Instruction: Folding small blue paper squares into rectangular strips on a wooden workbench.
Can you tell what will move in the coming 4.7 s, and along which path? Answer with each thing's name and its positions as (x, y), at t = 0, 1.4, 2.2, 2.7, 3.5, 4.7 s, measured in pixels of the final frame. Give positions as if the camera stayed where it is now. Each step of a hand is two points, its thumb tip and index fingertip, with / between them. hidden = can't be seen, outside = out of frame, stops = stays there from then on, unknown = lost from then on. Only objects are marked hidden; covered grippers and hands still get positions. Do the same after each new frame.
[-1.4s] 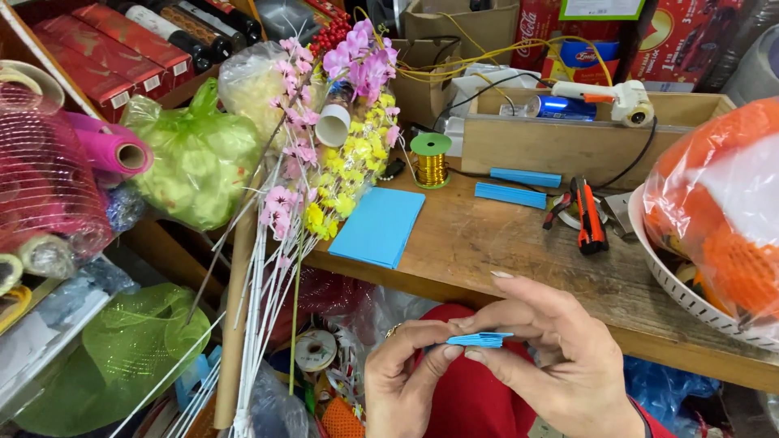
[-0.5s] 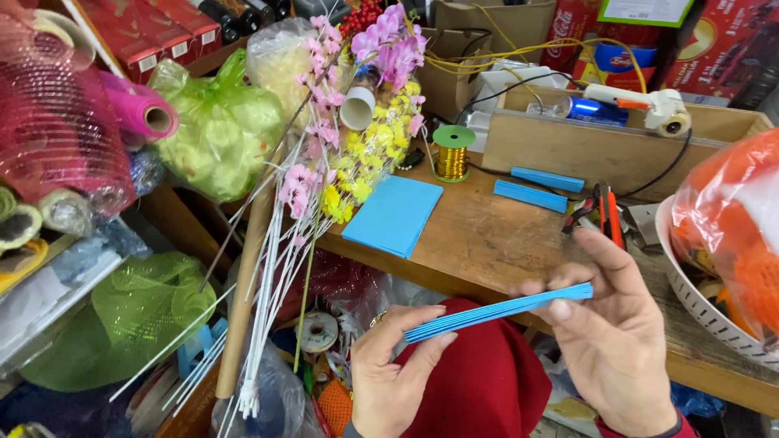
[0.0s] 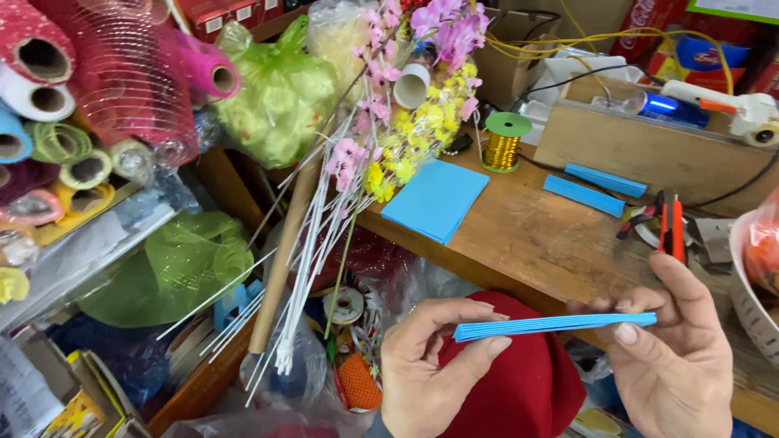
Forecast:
pleated blue paper strip: (555, 324) (540, 323) (546, 342) (541, 365) (520, 336) (528, 319)
left hand: (505, 340)/(488, 311) (506, 334)/(495, 316) (509, 348)/(514, 338) (510, 369)/(529, 369) (515, 307)/(504, 300) (457, 288)/(442, 258)
right hand: (625, 329)/(655, 259) (575, 340)/(572, 315) (606, 357)/(590, 353) (556, 379)/(534, 363) (515, 344)/(517, 354) (545, 392)/(571, 400)

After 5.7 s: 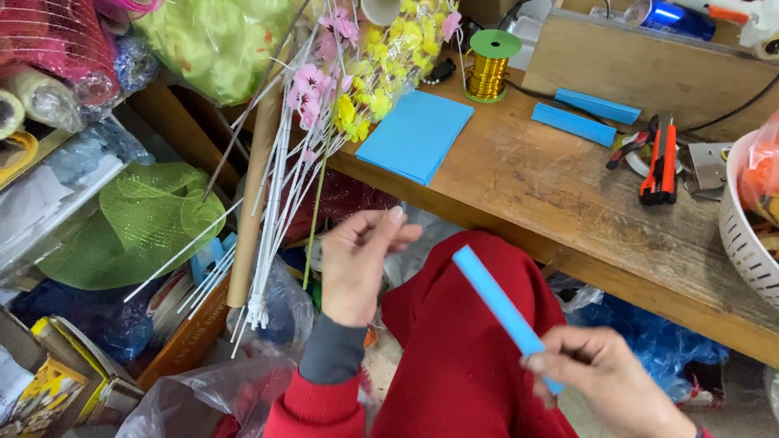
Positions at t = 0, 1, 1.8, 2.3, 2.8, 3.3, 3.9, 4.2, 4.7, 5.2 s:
pleated blue paper strip: (506, 316) (502, 297) (521, 288) (522, 301) (519, 308) (495, 323) (579, 100) (572, 111) stops
left hand: (395, 216)/(404, 223) (478, 287)/(472, 264) (485, 299)/(473, 270) (498, 311)/(487, 273) (510, 318)/(519, 299) (476, 245)/(490, 267) (515, 244)/(504, 217) (532, 270)/(531, 262) (525, 268)/(528, 268) (533, 271)/(532, 275)
right hand: (528, 364)/(527, 373) (534, 289)/(520, 289) (547, 309)/(545, 283) (557, 309)/(556, 291) (539, 303)/(532, 285) (488, 334)/(497, 352) (609, 141)/(642, 102) (499, 191)/(498, 184) (412, 189)/(417, 171) (437, 186)/(418, 172)

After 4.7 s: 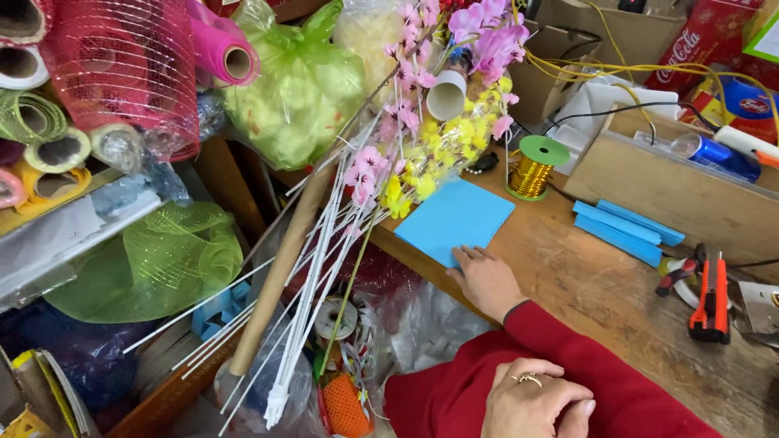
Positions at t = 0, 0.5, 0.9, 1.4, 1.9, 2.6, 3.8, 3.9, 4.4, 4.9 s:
blue paper sheet: (455, 221) (458, 224) (465, 222) (558, 268) (567, 252) (638, 255) (561, 271) (562, 270) (570, 263) (567, 255)
blue paper sheet: hidden hidden hidden hidden hidden (564, 264) (477, 224) stops
left hand: (589, 404)/(590, 403) (590, 404)/(586, 406) (591, 404)/(588, 407) (524, 317)/(523, 296) (529, 299)/(529, 293) (556, 280)/(520, 254) (554, 319)/(543, 293) (549, 325)/(547, 314) (547, 313)/(542, 308) (545, 298)/(536, 300)
right hand: (449, 273)/(456, 256) (474, 274)/(456, 256) (466, 260)/(464, 258) (587, 333)/(582, 320) (591, 321)/(585, 307) (662, 317)/(653, 316) (599, 348)/(599, 331) (602, 345)/(604, 330) (595, 324)/(592, 319) (580, 324)/(571, 298)

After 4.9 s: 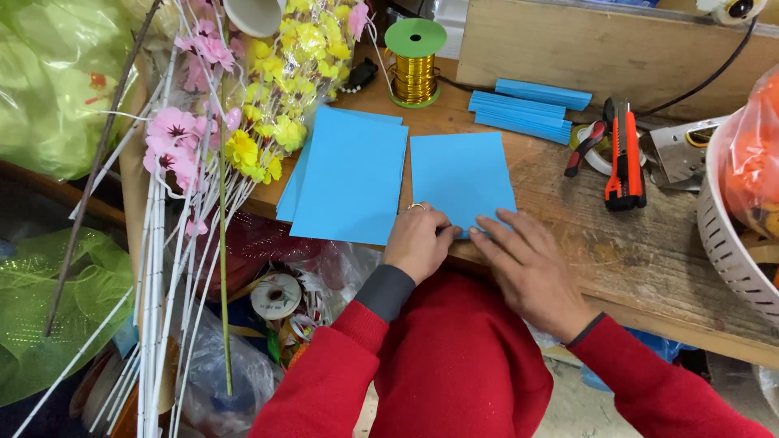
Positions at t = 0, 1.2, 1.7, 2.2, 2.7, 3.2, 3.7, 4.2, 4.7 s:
blue paper sheet: (460, 181) (463, 181) (462, 182) (464, 184) (468, 189) (468, 189) (469, 189) (471, 193) (510, 148)
left hand: (456, 231)/(448, 235) (465, 280)/(463, 239) (468, 280)/(464, 240) (470, 282)/(466, 243) (465, 284)/(464, 247) (474, 277)/(469, 239) (428, 283)/(415, 239) (417, 290)/(406, 265) (476, 250)/(476, 224)
right hand: (487, 258)/(471, 234) (468, 271)/(461, 231) (474, 276)/(463, 231) (476, 279)/(463, 233) (527, 284)/(519, 236) (525, 282)/(519, 235) (527, 282)/(535, 236) (451, 268)/(454, 239) (502, 223)/(509, 227)

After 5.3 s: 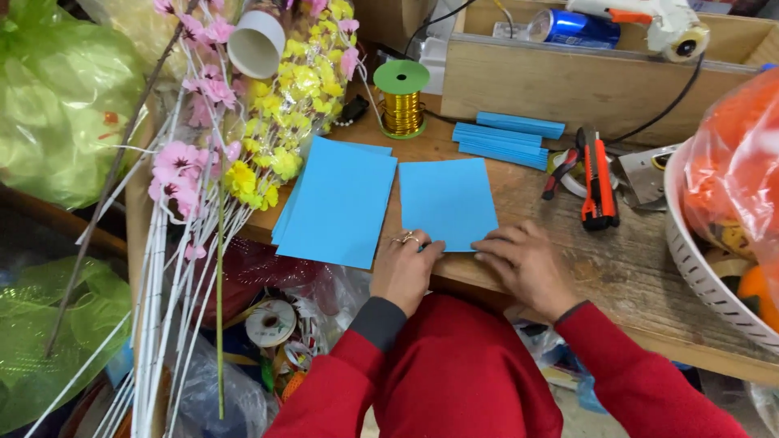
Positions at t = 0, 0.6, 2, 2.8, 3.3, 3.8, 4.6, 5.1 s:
left hand: (433, 253)/(442, 247) (434, 251)/(439, 244) (440, 271)/(444, 248) (424, 280)/(417, 240) (400, 285)/(383, 252) (453, 264)/(440, 220) (442, 255)/(444, 245) (433, 240)/(437, 234)
right hand: (480, 254)/(476, 243) (482, 249)/(479, 241) (504, 266)/(494, 245) (505, 266)/(495, 241) (442, 279)/(436, 245) (465, 245)/(485, 204) (496, 255)/(515, 222) (481, 242)/(476, 233)

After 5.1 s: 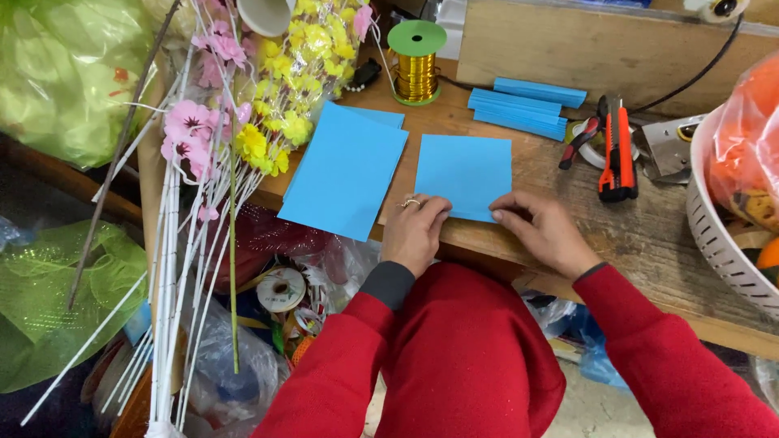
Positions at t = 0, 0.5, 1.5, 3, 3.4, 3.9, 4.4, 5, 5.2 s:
blue paper sheet: (464, 176) (467, 176) (470, 175) (460, 174) (475, 135) (470, 185) (469, 177) stops
left hand: (447, 214)/(451, 208) (443, 219)/(449, 211) (459, 241)/(457, 216) (426, 254)/(422, 208) (454, 248)/(423, 192) (440, 227)/(453, 214) (435, 216)/(443, 209) (452, 232)/(455, 209) (453, 232)/(455, 211)
right hand: (495, 216)/(490, 208) (497, 216)/(487, 208) (469, 238)/(462, 216) (460, 253)/(463, 207) (486, 197)/(493, 193) (510, 238)/(517, 215) (498, 212)/(493, 205) (497, 212)/(488, 207) (497, 213)/(488, 209)

